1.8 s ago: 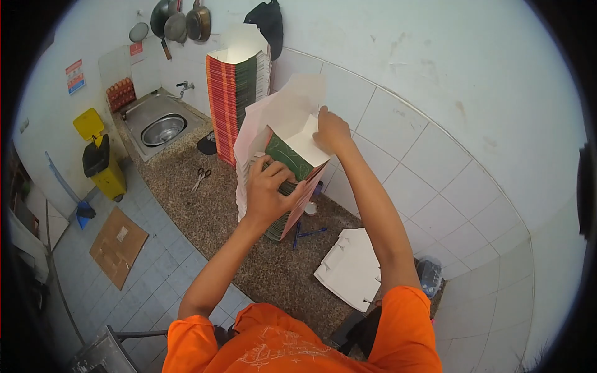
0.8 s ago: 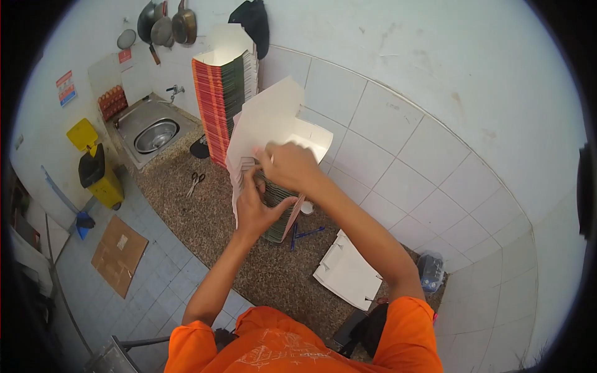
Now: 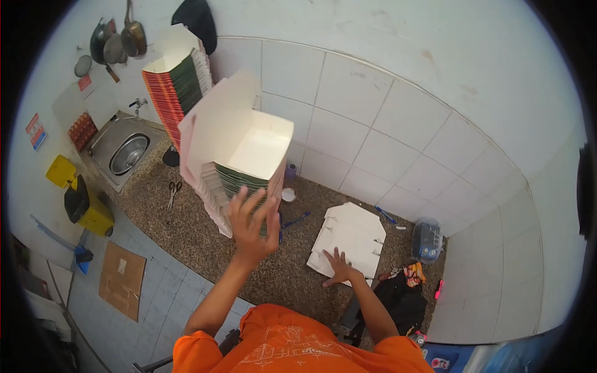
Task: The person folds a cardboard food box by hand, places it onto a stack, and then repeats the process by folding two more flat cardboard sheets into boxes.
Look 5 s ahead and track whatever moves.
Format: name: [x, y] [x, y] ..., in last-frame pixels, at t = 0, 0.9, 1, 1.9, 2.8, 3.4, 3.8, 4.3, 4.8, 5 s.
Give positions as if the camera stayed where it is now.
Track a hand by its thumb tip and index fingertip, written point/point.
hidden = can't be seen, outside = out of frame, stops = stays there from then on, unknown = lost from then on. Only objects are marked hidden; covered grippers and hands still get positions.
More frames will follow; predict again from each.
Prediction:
red and green cardboard food box: [349, 242] [348, 234] [341, 243] [335, 242] [338, 244] [340, 245] [340, 225] [335, 226] [350, 275] [327, 305]
left hand: [276, 214]/[276, 202] [309, 259]/[313, 255] [308, 257]/[311, 255] [317, 262]/[312, 245] [323, 266]/[312, 245] [340, 250]/[344, 249] [346, 252]/[355, 254] [344, 255]/[352, 254] [337, 273]/[341, 272] [324, 288]/[329, 279]
right hand: [324, 278]/[325, 248] [346, 259]/[346, 256] [353, 251]/[351, 251] [339, 273]/[336, 270] [341, 284]/[350, 269] [348, 276]/[360, 262] [345, 277]/[351, 267] [350, 275]/[352, 277] [371, 270]/[371, 260] [342, 291]/[343, 284]

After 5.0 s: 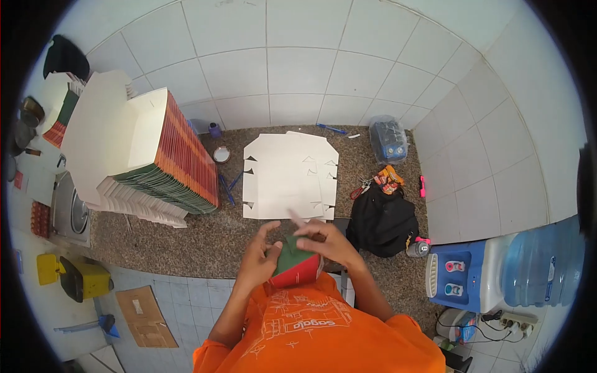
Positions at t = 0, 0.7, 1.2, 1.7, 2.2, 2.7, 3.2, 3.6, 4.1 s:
red and green cardboard food box: [295, 256] [281, 234] [288, 236] [305, 255] [305, 262] [281, 261] [270, 201] [259, 202] [265, 205]
left hand: [280, 241]/[282, 228] [214, 254]/[240, 205] [271, 258]/[273, 249] [282, 258]/[289, 260] [286, 252]/[293, 260] [280, 239]/[285, 241] [256, 203]/[264, 200] [265, 208]/[269, 202] [256, 207]/[265, 203]
right hand: [301, 237]/[300, 227] [317, 226]/[319, 207] [311, 220]/[313, 204] [297, 236]/[291, 225] [301, 257]/[293, 246] [293, 241]/[292, 234] [285, 232]/[286, 219] [283, 226]/[283, 209] [278, 226]/[279, 215]

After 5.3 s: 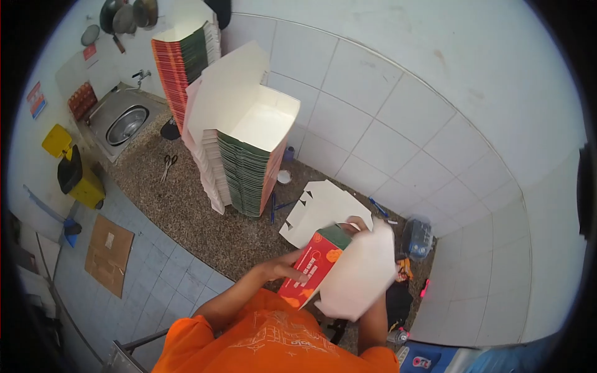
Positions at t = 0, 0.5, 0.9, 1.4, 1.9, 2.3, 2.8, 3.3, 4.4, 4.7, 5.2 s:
red and green cardboard food box: [334, 266] [330, 225] [293, 141] [253, 106] [252, 107] [255, 100] [251, 117] [260, 121] stops
red and green cardboard food box: hidden hidden hidden hidden hidden hidden hidden [317, 218] [338, 221] [352, 228] [333, 212]
left hand: [305, 281]/[321, 251] [318, 272]/[324, 220] [273, 184]/[261, 142] [256, 158]/[244, 154] [253, 160]/[233, 150] [248, 161]/[212, 134] [264, 167]/[256, 141] [265, 166]/[270, 149] [309, 240]/[288, 212] [331, 231]/[334, 228] [342, 226]/[348, 228]
right hand: [362, 230]/[357, 221] [352, 209]/[357, 195] [294, 109]/[296, 96] [274, 95]/[277, 83] [247, 139]/[255, 145] [221, 130]/[226, 121] [264, 72]/[273, 78] [302, 165]/[306, 160] [361, 261]/[362, 254] [330, 269]/[346, 249] [355, 251]/[360, 237]

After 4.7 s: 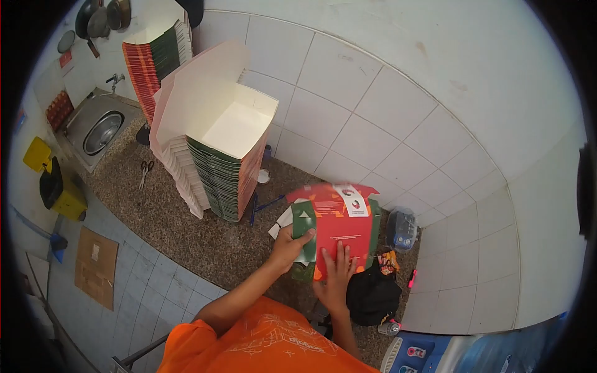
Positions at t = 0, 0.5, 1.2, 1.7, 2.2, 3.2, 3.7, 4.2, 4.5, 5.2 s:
red and green cardboard food box: [334, 228] [313, 213] [312, 273] [302, 282] [302, 247] [297, 292] [279, 236] [275, 237] [276, 232] [319, 269]
left hand: [313, 233]/[316, 229] [324, 227]/[330, 228] [300, 263]/[303, 263] [296, 270]/[302, 249] [271, 261]/[278, 251] [295, 280]/[296, 288] [283, 244]/[287, 244] [289, 246]/[294, 254] [292, 249]/[301, 259] [287, 286]/[300, 258]
right hand: [315, 271]/[330, 250] [339, 252]/[344, 238] [337, 261]/[337, 252] [294, 286]/[298, 272] [338, 257]/[339, 248] [300, 271]/[296, 266] [288, 270]/[293, 257] [292, 259]/[298, 255] [296, 256]/[301, 256] [352, 216]/[328, 221]

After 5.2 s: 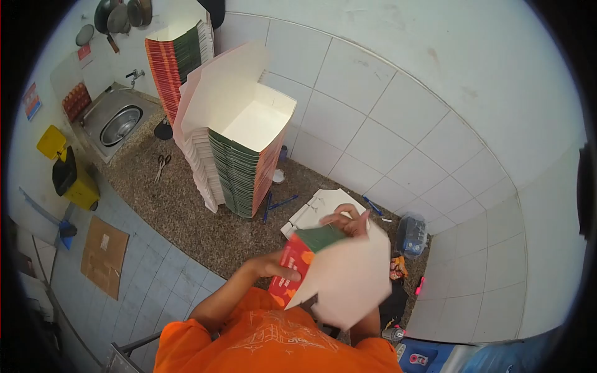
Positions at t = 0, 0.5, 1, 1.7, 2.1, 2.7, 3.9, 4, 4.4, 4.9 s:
red and green cardboard food box: [328, 266] [332, 225] [265, 105] [251, 112] [259, 102] [248, 117] stops
red and green cardboard food box: hidden hidden [324, 238] [324, 238] [324, 238] [324, 238] [341, 216] [343, 216] [362, 205] [350, 217]
left hand: [296, 279]/[311, 254] [320, 269]/[326, 224] [255, 167]/[248, 140] [254, 151]/[239, 152] [252, 159]/[222, 140] [254, 165]/[232, 133] [300, 224]/[304, 217] [297, 228]/[301, 223] [294, 225]/[298, 226] [315, 242]/[308, 222]
right hand: [363, 212]/[339, 216] [357, 206]/[358, 191] [279, 94]/[283, 82] [245, 93]/[251, 86] [217, 120]/[227, 109] [234, 86]/[249, 92] [330, 248]/[330, 243] [336, 244]/[338, 243] [353, 236]/[353, 239] [342, 240]/[343, 239]

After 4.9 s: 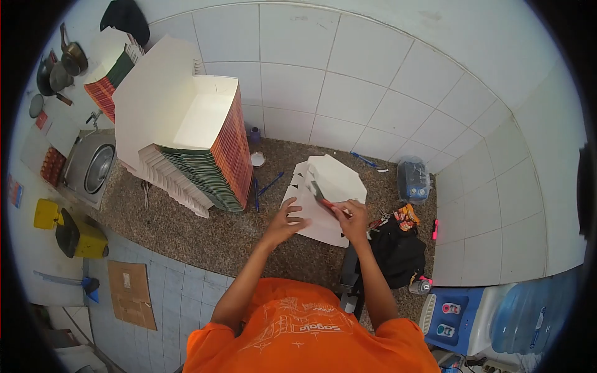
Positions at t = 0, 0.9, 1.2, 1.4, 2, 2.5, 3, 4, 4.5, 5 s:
red and green cardboard food box: [330, 186] [300, 204] [303, 208] [304, 203] [307, 184] [326, 195] [306, 199] [326, 249] [302, 280] [307, 227]
left hand: [308, 219]/[296, 199] [273, 220]/[276, 219] [292, 222]/[291, 224] [298, 219]/[297, 220] [290, 217]/[290, 214] [306, 208]/[298, 193] [313, 198]/[317, 196] [310, 235]/[313, 239] [297, 245]/[301, 233] [272, 247]/[278, 234]
right hand: [335, 208]/[336, 207] [301, 252]/[300, 242] [294, 242]/[300, 222] [301, 230]/[303, 218] [334, 220]/[350, 204] [295, 256]/[297, 231] [328, 239]/[335, 219] [352, 222]/[355, 206] [302, 265]/[303, 249] [341, 224]/[350, 211]

